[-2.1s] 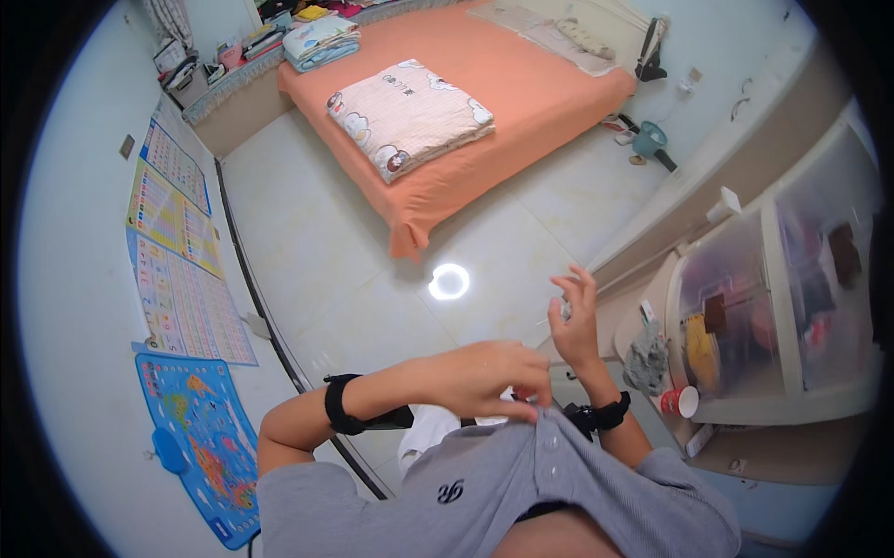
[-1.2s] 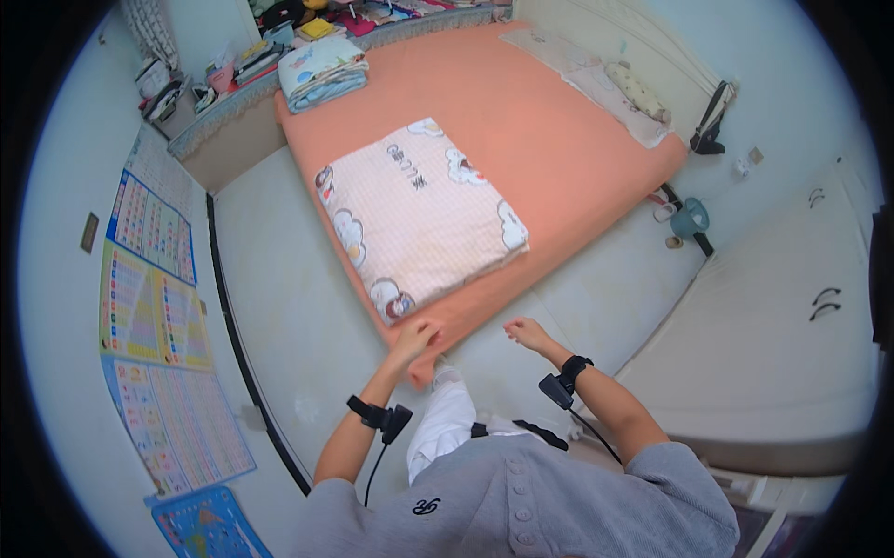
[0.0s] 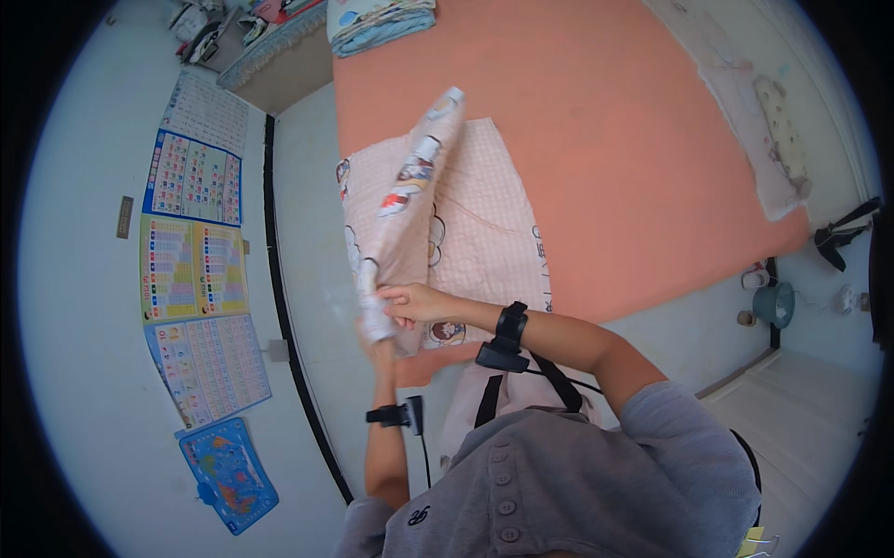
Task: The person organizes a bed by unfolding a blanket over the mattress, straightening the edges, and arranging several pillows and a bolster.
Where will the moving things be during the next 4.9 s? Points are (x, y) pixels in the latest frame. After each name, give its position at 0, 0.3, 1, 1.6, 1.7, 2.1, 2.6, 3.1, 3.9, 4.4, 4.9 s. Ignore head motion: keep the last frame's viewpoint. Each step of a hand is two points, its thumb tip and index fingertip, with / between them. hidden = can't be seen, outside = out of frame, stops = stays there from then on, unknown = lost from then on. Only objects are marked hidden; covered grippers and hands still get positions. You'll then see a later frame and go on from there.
pink and orange cartoon blanket: (433, 230) (430, 235) (421, 211) (553, 143) (567, 139) (567, 139) (573, 141) (550, 158) (574, 149) (534, 169) (534, 169)
left hand: (386, 317)/(383, 313) (361, 349)/(368, 349) (333, 305)/(342, 296) (387, 333)/(384, 325) (435, 325)/(436, 323) (559, 241)/(555, 234) (565, 231)/(555, 207) (431, 214)/(429, 211) (510, 237)/(514, 239) (503, 237)/(499, 241) (422, 223)/(409, 208)
right hand: (394, 304)/(384, 298) (501, 304)/(507, 298) (498, 223)/(497, 221) (786, 199)/(773, 199) (754, 245)/(745, 245) (650, 216)/(649, 214) (666, 183)/(678, 193) (645, 219)/(638, 221) (788, 138)/(783, 149) (737, 190)/(734, 189) (668, 264)/(664, 259)

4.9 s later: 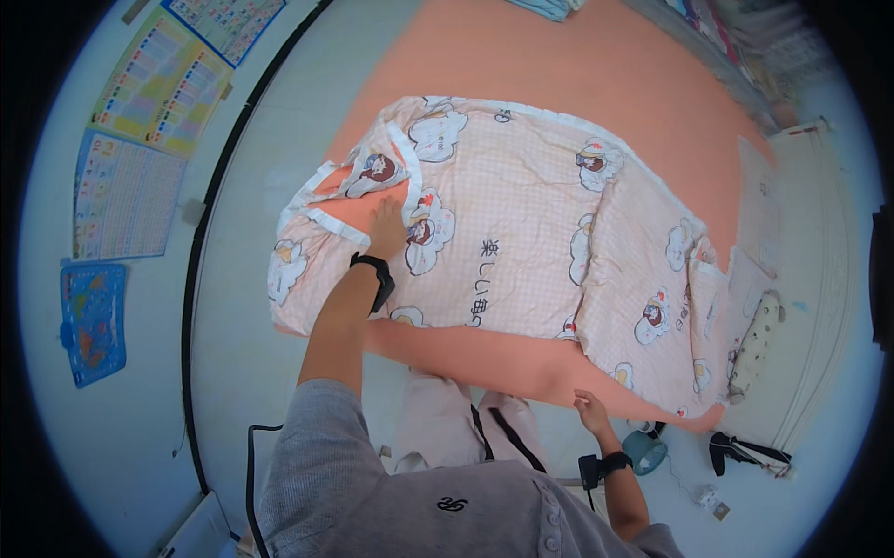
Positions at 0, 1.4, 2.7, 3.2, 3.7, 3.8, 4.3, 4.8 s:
pink and orange cartoon blanket: (524, 230) (483, 272) (502, 283) (493, 131) outside (682, 20) (544, 214) (574, 240)
left hand: (399, 226)/(397, 204) (246, 435)/(251, 431) (286, 386)/(286, 393) outside unknown
right hand: (578, 401)/(578, 394) (553, 293)/(558, 279) (542, 409)/(529, 402) (798, 179)/(786, 169) unknown

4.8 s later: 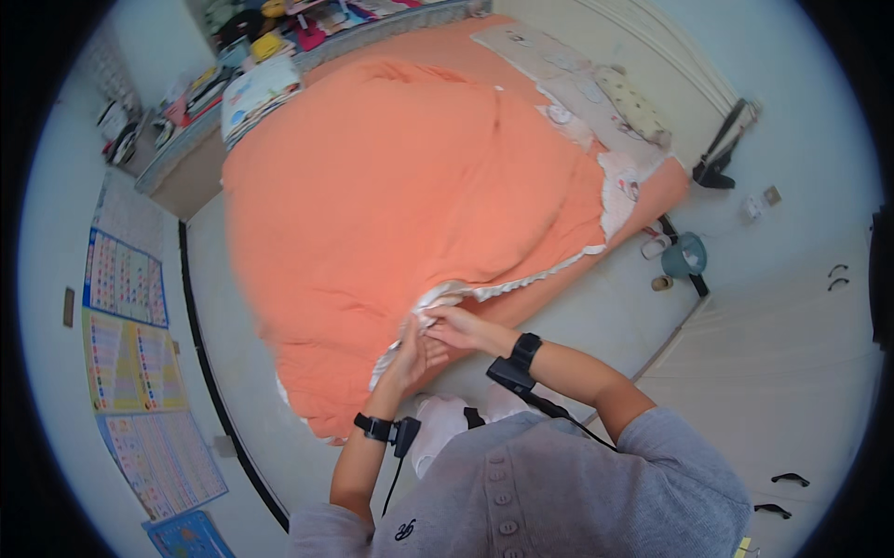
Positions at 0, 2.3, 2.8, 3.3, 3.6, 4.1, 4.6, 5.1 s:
pink and orange cartoon blanket: (412, 202) (349, 41) (468, 159) (470, 217) (471, 223) (456, 198) (450, 198) (435, 218)

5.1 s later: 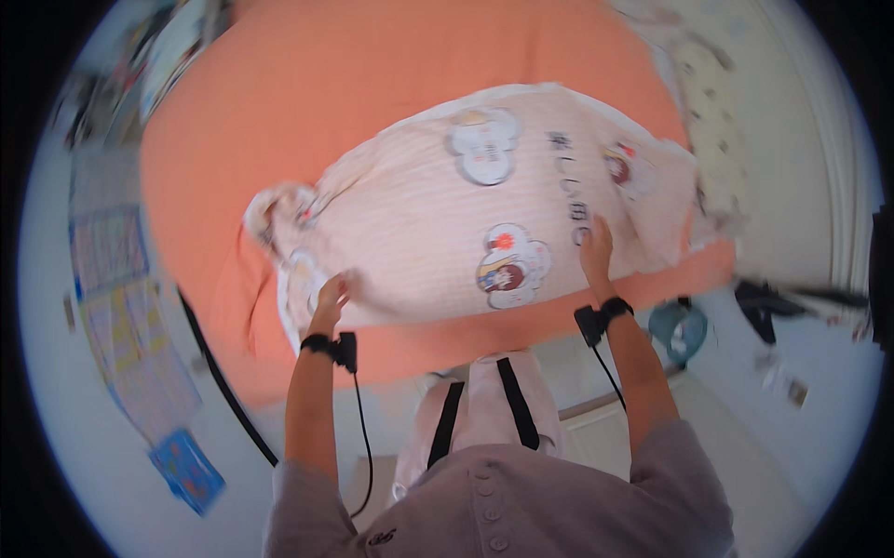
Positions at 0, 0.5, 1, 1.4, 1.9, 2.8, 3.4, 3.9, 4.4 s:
pink and orange cartoon blanket: (412, 167) (412, 167) (365, 156) (314, 183) (328, 169) (272, 275) (301, 242) (349, 177) (368, 185)
left hand: (336, 281)/(341, 275) (319, 365)/(327, 368) (288, 345)/(292, 339) (227, 432)/(223, 420) (270, 392)/(277, 375) (207, 476)/(206, 467) (157, 415)/(158, 404) (168, 336)/(172, 330) (232, 363)/(245, 358)
right hand: (590, 234)/(596, 218) (439, 313)/(433, 311) (365, 352)/(367, 354) (239, 343)/(248, 349) (217, 424)/(215, 430) (245, 416)/(247, 420) (192, 392)/(200, 391) (198, 195)/(216, 194) (319, 346)/(319, 347)

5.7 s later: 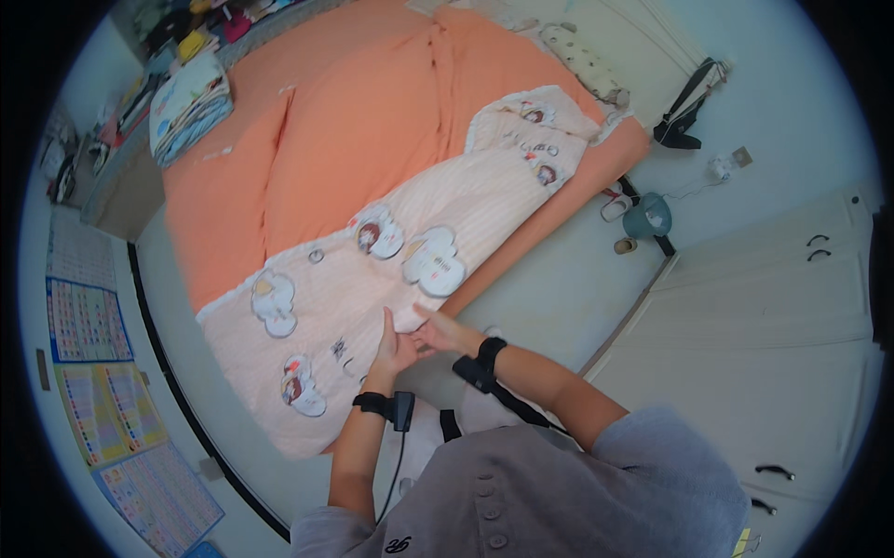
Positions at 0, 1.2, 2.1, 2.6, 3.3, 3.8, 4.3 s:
pink and orange cartoon blanket: (377, 202) (451, 116) (511, 82) (514, 118) (514, 117) (524, 88) (523, 71)
left hand: (401, 314)/(433, 328) (474, 174)/(480, 170) (492, 220)/(494, 223) (537, 125)/(537, 130) (597, 138)/(586, 138) (598, 49)/(592, 40) (554, 63)/(542, 51)
right hand: (415, 308)/(403, 314) (552, 178)/(537, 182) (623, 88)/(620, 89) (671, 117)/(672, 119) (655, 126)/(654, 129) (568, 74)/(567, 76) (591, 62)/(589, 65)

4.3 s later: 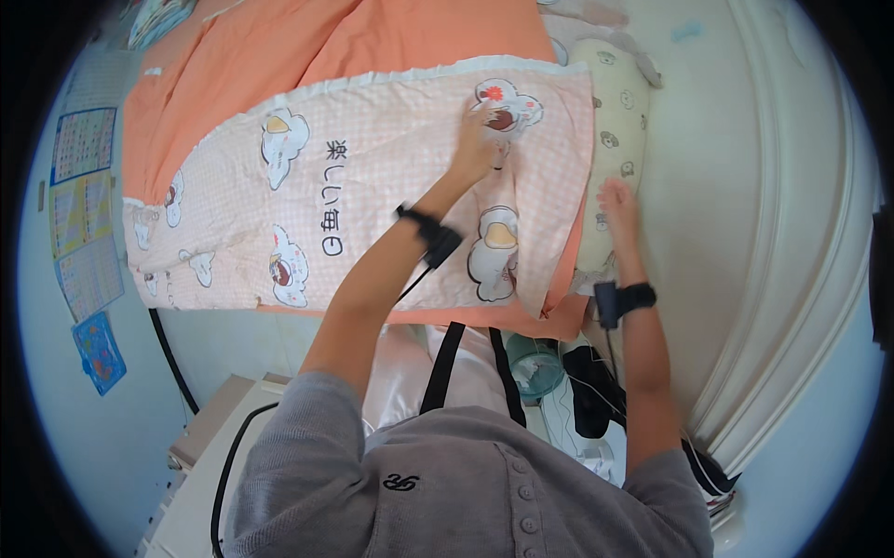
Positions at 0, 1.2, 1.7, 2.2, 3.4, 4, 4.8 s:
pink and orange cartoon blanket: (356, 146) (282, 237) (351, 159) (376, 138) (323, 170) (221, 220) (176, 208)
left hand: (496, 140)/(488, 104) (341, 323)/(351, 324) (371, 302)/(368, 312) (501, 171)/(492, 144) (332, 298)/(331, 313) (294, 295)/(308, 290) (214, 279)/(224, 274)
right hand: (610, 186)/(607, 183) (727, 373)/(727, 347) (590, 370)/(597, 376) (610, 199)/(612, 203) (505, 328)/(508, 321) (301, 321)/(300, 305) (214, 303)/(197, 277)

